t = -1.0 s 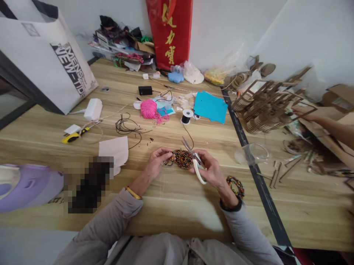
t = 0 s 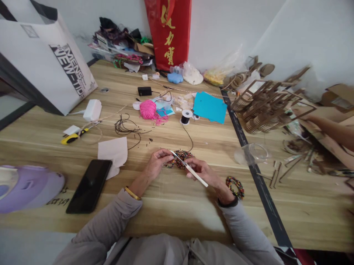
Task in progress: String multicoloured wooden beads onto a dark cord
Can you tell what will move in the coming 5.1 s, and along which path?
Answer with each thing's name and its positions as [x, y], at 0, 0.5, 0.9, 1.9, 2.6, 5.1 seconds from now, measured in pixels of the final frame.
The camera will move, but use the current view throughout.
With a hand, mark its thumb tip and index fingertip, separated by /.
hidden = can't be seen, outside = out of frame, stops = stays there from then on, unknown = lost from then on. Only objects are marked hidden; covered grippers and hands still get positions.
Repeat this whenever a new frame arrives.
white-handled scissors: [190, 169] [188, 169] [188, 170] [186, 174] [178, 187] [178, 187]
multicoloured bead bracelet: [169, 160] [169, 161] [169, 161] [159, 148] [180, 163] [239, 186]
left hand: [174, 158]/[171, 156] [175, 158]/[171, 157] [175, 158]/[171, 157] [158, 144]/[158, 140] [181, 165]/[184, 156] unknown
right hand: [186, 177]/[184, 167] [183, 176]/[182, 167] [183, 174]/[182, 169] [185, 177]/[181, 169] [186, 173]/[186, 161] [192, 150]/[191, 151]

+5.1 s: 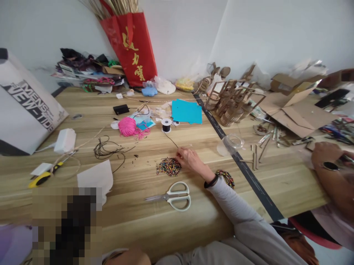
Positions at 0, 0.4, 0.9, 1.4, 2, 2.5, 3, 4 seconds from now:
dark cord from the spool: [174, 143] [174, 143] [169, 147] [174, 143] [168, 152] [164, 151] [166, 157] [172, 162]
right hand: [177, 156]/[178, 157] [179, 156]/[177, 157] [176, 155]/[176, 155] [179, 153]/[180, 151] [170, 176]/[173, 176] [177, 152]/[175, 152] [171, 137]/[166, 132] [170, 139]/[170, 142]

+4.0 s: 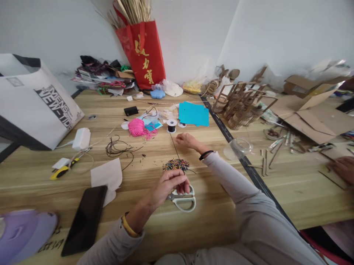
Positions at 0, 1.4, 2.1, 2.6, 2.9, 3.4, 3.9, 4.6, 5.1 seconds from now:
dark cord from the spool: [180, 162] [191, 166] [192, 166] [178, 178] [167, 181] [149, 169] [166, 192] [165, 194] [162, 192]
left hand: [189, 177]/[188, 187] [156, 152]/[158, 153] [152, 158]/[154, 160] [155, 166]/[156, 159] [154, 168]/[155, 161] [180, 184]/[185, 177] [174, 173]/[175, 175] [170, 170]/[169, 171] [159, 167]/[158, 167]
right hand: [177, 140]/[177, 143] [223, 174]/[223, 185] [248, 162]/[245, 174] [217, 171]/[216, 167] [193, 176]/[190, 174] [190, 171]/[189, 172] [177, 173]/[179, 177] [175, 180]/[175, 181] [182, 175]/[182, 178]

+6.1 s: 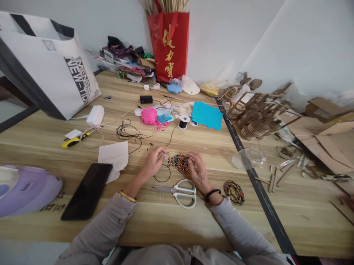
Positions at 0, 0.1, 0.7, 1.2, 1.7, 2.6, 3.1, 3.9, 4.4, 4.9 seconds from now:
white-handled scissors: [178, 192] [178, 192] [178, 192] [178, 192] [178, 192] [178, 192] [178, 192] [178, 192] [179, 194] [182, 199]
dark cord from the spool: [166, 175] [168, 177] [155, 158] [156, 157] [170, 179] [160, 177] [153, 177] [155, 160] [156, 186] [156, 188]
left hand: [166, 155]/[167, 156] [168, 156]/[169, 157] [180, 166]/[185, 155] [178, 162]/[178, 163] [175, 156]/[175, 157] [165, 150]/[162, 149] [155, 147]/[154, 146] [180, 168]/[175, 170] stops
right hand: [190, 161]/[186, 156] [191, 159]/[187, 151] [182, 161]/[178, 151] [186, 161]/[180, 154] [191, 157]/[182, 153] [195, 155]/[190, 153] [154, 193]/[149, 194] [170, 194]/[169, 193] [184, 198]/[178, 190] [191, 169]/[189, 170]

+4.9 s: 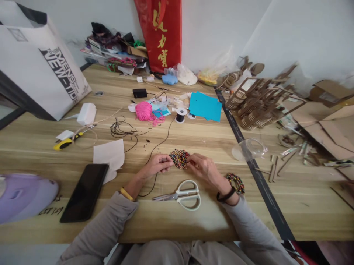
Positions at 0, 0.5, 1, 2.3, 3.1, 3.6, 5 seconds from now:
right hand: [189, 165]/[187, 166] [188, 163]/[185, 163] [187, 163]/[185, 163] [181, 165]/[178, 164] [180, 165]/[177, 165] stops

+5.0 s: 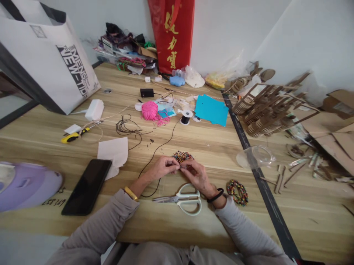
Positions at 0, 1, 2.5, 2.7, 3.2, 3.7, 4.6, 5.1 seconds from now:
right hand: [181, 169]/[180, 167] [184, 169]/[181, 170] [189, 166]/[186, 166] [186, 169]/[182, 169] [187, 169]/[183, 168] [186, 171]/[183, 170] [184, 170]/[183, 169] [182, 171]/[181, 170]

